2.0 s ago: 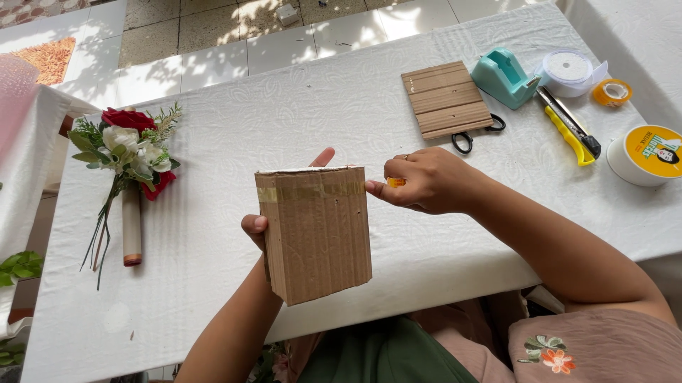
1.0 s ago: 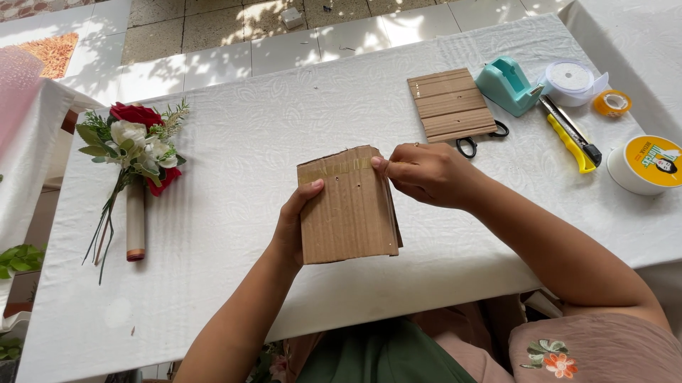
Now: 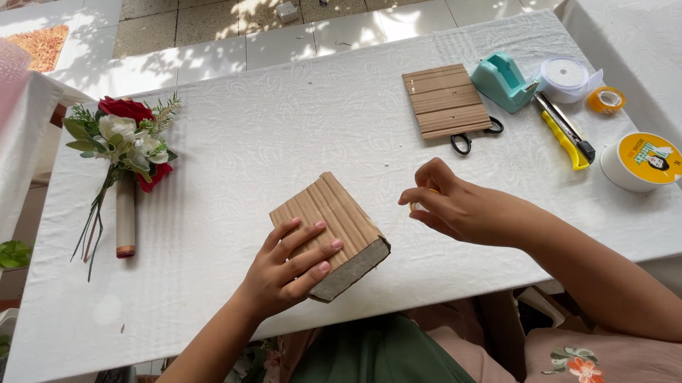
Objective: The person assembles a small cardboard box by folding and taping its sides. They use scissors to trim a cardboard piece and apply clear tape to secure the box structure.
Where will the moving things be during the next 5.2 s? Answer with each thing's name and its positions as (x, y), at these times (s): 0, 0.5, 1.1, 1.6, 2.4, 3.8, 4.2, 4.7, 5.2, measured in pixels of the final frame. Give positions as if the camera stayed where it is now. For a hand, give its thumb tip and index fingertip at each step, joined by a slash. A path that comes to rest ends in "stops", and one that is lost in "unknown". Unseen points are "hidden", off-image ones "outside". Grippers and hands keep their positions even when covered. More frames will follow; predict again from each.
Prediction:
cardboard box with white foam core: (331, 234) (318, 232) (348, 217) (346, 218) (346, 219) (340, 216) (340, 213) (341, 215) (344, 217)
small clear tape roll with yellow core: (413, 205) (411, 233) (391, 282) (388, 285) (393, 282) hidden hidden hidden hidden
left hand: (324, 262)/(328, 267) (317, 265)/(315, 274) (306, 249)/(344, 247) (355, 277)/(346, 257) (356, 275)/(356, 260) (347, 262)/(347, 258) (345, 263)/(338, 273) (346, 264)/(341, 273) (355, 265)/(351, 257)
right hand: (417, 215)/(403, 201) (419, 247)/(381, 218) (382, 284)/(378, 285) (376, 292)/(373, 289) (381, 294)/(372, 284) (384, 251)/(371, 259) (363, 254)/(355, 259) (361, 268)/(373, 270) (395, 293)/(406, 294)

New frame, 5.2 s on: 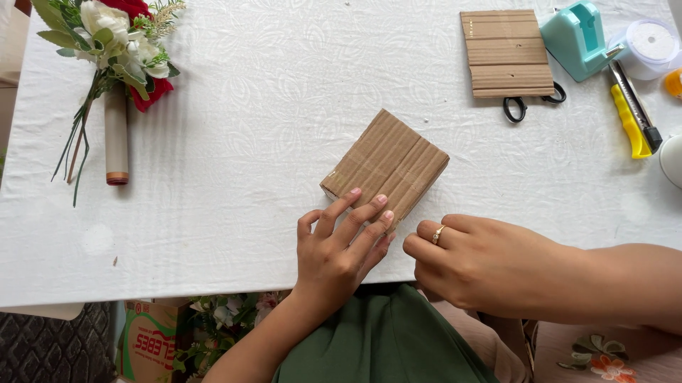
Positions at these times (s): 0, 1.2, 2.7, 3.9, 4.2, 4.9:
cardboard box with white foam core: (385, 171) (386, 154) (337, 155) (402, 155) (407, 177) (405, 184)
small clear tape roll with yellow core: hidden hidden (404, 167) (506, 167) (514, 147) (494, 136)
left hand: (390, 226)/(388, 218) (384, 234)/(377, 229) (356, 192)/(295, 146) (401, 182)/(360, 113) (405, 192)/(362, 133) (399, 208)/(359, 148)
right hand: (433, 263)/(444, 265) (378, 218)/(386, 218) (356, 183)/(380, 170) (485, 188)/(464, 147) (480, 163)/(470, 152) (454, 155)/(449, 148)

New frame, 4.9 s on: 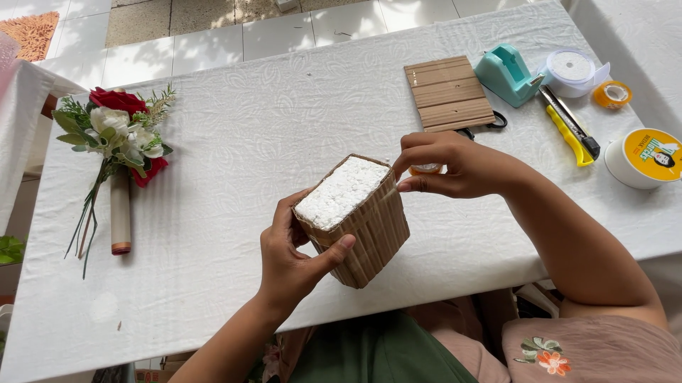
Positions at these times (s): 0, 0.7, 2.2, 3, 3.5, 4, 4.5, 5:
cardboard box with white foam core: (353, 219) (357, 235) (341, 277) stops
small clear tape roll with yellow core: (427, 169) (412, 176) (347, 189) (314, 207) (311, 211) (311, 205) (310, 201) (312, 198)
black-handled scissors: (482, 127) (482, 127) (465, 136) (569, 158) (388, 254) (388, 274) (404, 227) (369, 227)
left hand: (354, 240)/(317, 194) (340, 215)/(325, 184) (361, 192)/(368, 177) (317, 207)/(330, 178) (316, 213)/(329, 187) (317, 208)/(323, 171) stops
right hand: (398, 189)/(394, 184) (382, 192)/(394, 199) (467, 119)/(474, 113) (582, 180)/(582, 155) (418, 259)/(367, 253) (418, 277)/(368, 273) (428, 254)/(391, 232) (383, 249)/(375, 236)

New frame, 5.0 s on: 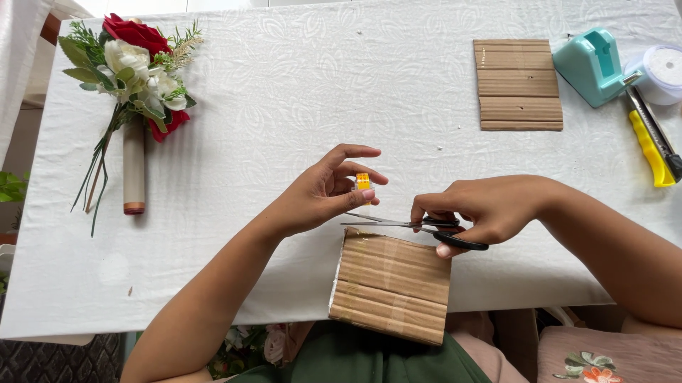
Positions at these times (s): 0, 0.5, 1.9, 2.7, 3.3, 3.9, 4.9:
cardboard box with white foam core: (390, 286) (390, 286) (390, 286) (374, 279) (412, 74) stops
small clear tape roll with yellow core: (363, 187) (366, 186) (317, 147) (307, 144) (268, 123) (273, 124) (419, 183)
black-handled scissors: (418, 226) (410, 227) (410, 183) (450, 202) stops
left hand: (372, 198)/(379, 153) (376, 194)/(380, 152) (323, 143)/(319, 117) (315, 137)/(308, 115) (273, 112)/(257, 96) (277, 115)/(262, 97) (426, 193)/(423, 163)
right hand: (437, 256)/(423, 236) (429, 255)/(415, 239) (452, 197)/(428, 178) (358, 340)/(321, 233) (399, 105)/(474, 59) (400, 93)/outside (430, 204)/(433, 207)

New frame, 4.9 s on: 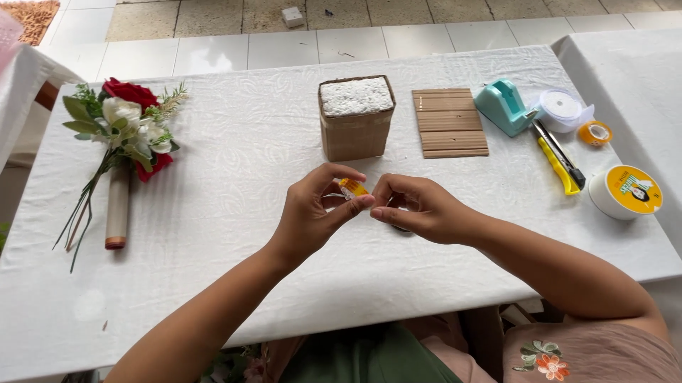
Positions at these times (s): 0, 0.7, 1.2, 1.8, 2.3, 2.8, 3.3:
small clear tape roll with yellow core: (353, 189) (545, 89) (522, 97) (516, 99) stops
left hand: (368, 203)/(363, 180) (532, 103)/(552, 88) (536, 87)/(517, 91) (489, 97)/(522, 93) (483, 114)/(519, 94) (471, 116)/(510, 98) (484, 155)/(507, 140)
right hand: (375, 215)/(379, 218) (602, 108)/(600, 114) (572, 112)/(573, 116) (549, 115)/(548, 130) (546, 116)/(552, 127) (538, 134)/(539, 142) (528, 133)/(550, 149)

